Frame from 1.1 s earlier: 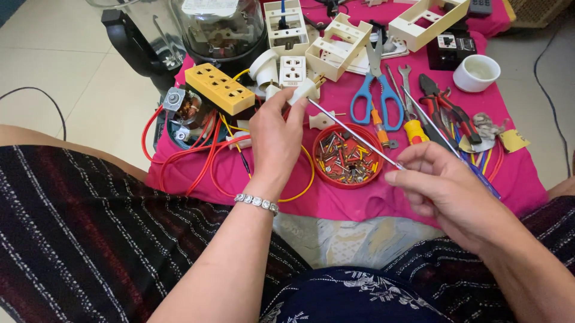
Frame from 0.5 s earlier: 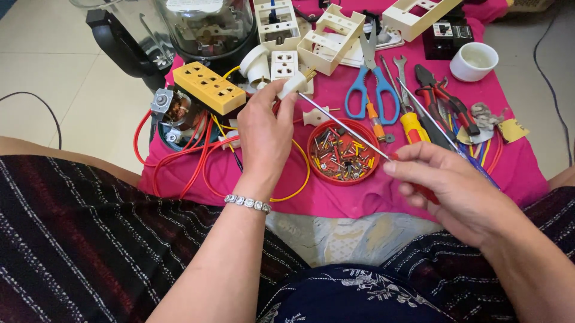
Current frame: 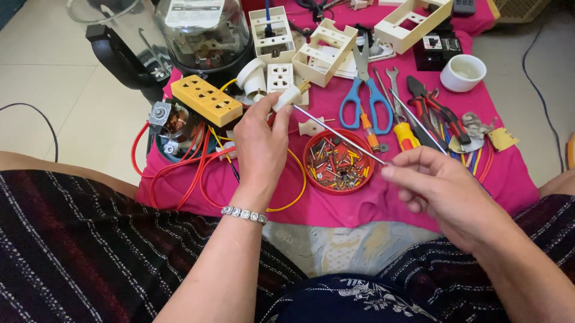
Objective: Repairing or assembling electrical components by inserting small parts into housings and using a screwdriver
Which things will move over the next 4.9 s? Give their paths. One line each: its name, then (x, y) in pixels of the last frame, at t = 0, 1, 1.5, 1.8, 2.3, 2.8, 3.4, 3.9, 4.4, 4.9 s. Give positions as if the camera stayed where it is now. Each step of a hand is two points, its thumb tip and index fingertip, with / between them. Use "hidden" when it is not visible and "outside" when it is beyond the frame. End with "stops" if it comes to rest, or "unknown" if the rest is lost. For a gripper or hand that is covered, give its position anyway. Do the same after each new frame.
white plug with brass prongs: (288, 97) (285, 96) (286, 97) (286, 97) (284, 97) (291, 97) (294, 90) (298, 90) stops
long screwdriver with red handle: (363, 150) (361, 149) (360, 154) (360, 151) (359, 153) (359, 159) (359, 151) (367, 151) (364, 152) (366, 161)
left hand: (287, 109)/(280, 95) (284, 106)/(278, 95) (284, 109)/(278, 95) (283, 108)/(278, 95) (283, 110)/(279, 95) (289, 109)/(282, 95) (291, 102)/(282, 89) (294, 103)/(290, 90) stops
right hand: (391, 175)/(392, 169) (397, 158)/(386, 175) (393, 159)/(376, 186) (387, 176)/(383, 167) (382, 180)/(370, 157) (389, 170)/(362, 165) (394, 171)/(379, 178) (390, 186)/(376, 163) (390, 178)/(365, 167) (404, 175)/(359, 168)

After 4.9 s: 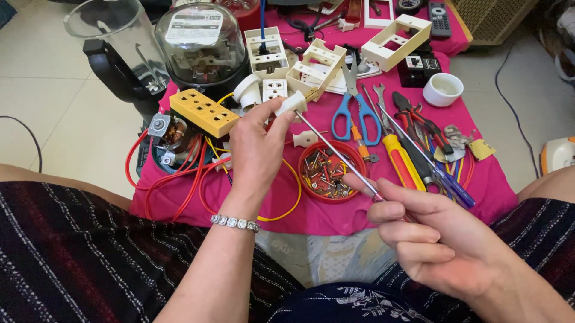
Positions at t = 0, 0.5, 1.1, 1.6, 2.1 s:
white plug with brass prongs: (293, 104) (296, 107) (278, 101) hidden hidden
long screwdriver with red handle: (356, 172) (358, 174) (374, 145) (384, 156) (373, 147)
left hand: (288, 116)/(285, 103) (291, 120)/(287, 105) (278, 110)/(272, 102) (271, 126)/(264, 89) (298, 137)/(299, 118)
right hand: (392, 185)/(350, 179) (392, 190)/(351, 179) (398, 156)/(374, 164) (395, 181)/(391, 158) (383, 167)/(380, 150)

